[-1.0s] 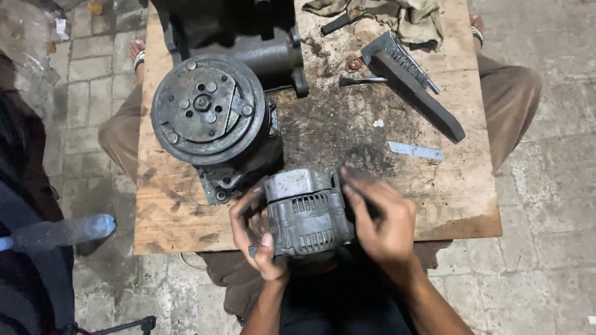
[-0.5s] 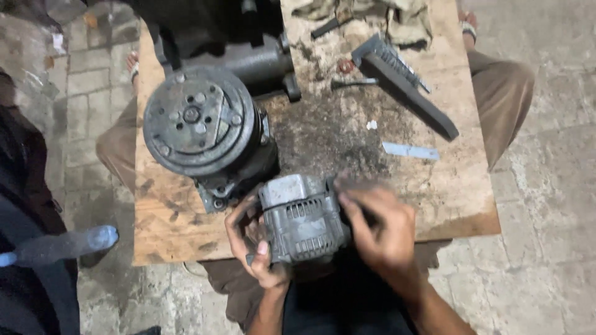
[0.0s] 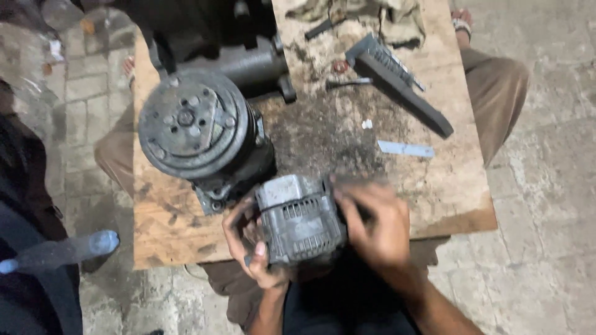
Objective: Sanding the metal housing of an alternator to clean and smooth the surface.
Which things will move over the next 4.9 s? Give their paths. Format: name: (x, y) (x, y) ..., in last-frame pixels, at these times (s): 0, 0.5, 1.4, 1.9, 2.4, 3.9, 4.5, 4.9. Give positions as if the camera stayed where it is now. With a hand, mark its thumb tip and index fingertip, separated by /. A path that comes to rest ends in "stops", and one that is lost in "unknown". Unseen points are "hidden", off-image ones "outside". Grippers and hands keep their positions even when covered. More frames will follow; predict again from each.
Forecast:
right hand: (342, 192)/(335, 179) (345, 189)/(340, 176) (344, 194)/(336, 189) (340, 188)/(336, 183) (338, 188)/(333, 185) (342, 205)/(329, 177) (346, 210)/(327, 169) (349, 217)/(328, 173)

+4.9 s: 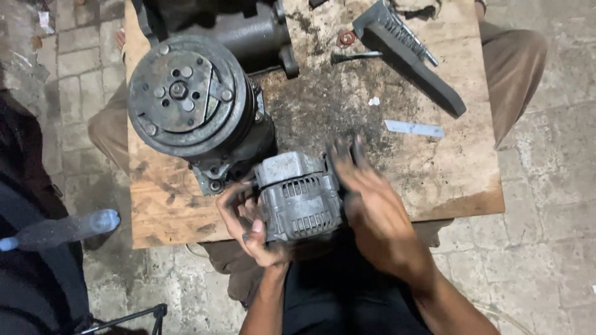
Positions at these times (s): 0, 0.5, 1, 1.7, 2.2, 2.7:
small dark sandpaper piece: (331, 156) (330, 152) (329, 155) (332, 153) (347, 191) (346, 210)
right hand: (353, 197)/(331, 151) (356, 195)/(333, 153) (355, 180)/(327, 147) (355, 172)/(338, 147) (350, 237)/(354, 199) (340, 256)/(351, 204)

